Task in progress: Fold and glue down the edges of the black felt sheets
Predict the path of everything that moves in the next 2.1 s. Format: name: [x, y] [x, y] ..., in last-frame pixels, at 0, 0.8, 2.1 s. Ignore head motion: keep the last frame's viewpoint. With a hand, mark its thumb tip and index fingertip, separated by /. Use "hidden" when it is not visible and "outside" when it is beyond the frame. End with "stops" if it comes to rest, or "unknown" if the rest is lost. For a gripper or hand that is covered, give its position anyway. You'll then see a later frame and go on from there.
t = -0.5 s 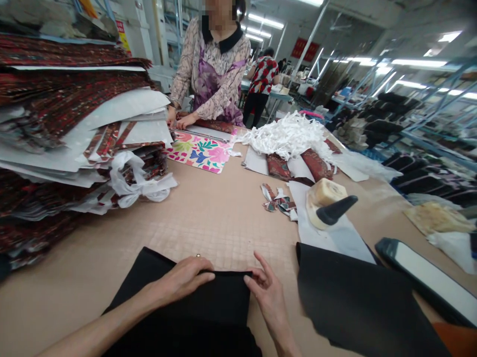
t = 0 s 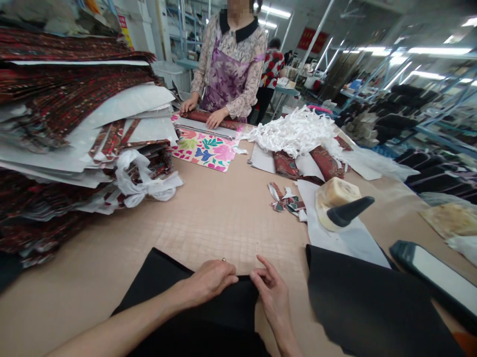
black felt sheet with folded edge: [190, 317] outside outside
left hand: [234, 279]/[227, 286] outside outside
right hand: [252, 271]/[256, 257] outside outside/[127, 353]

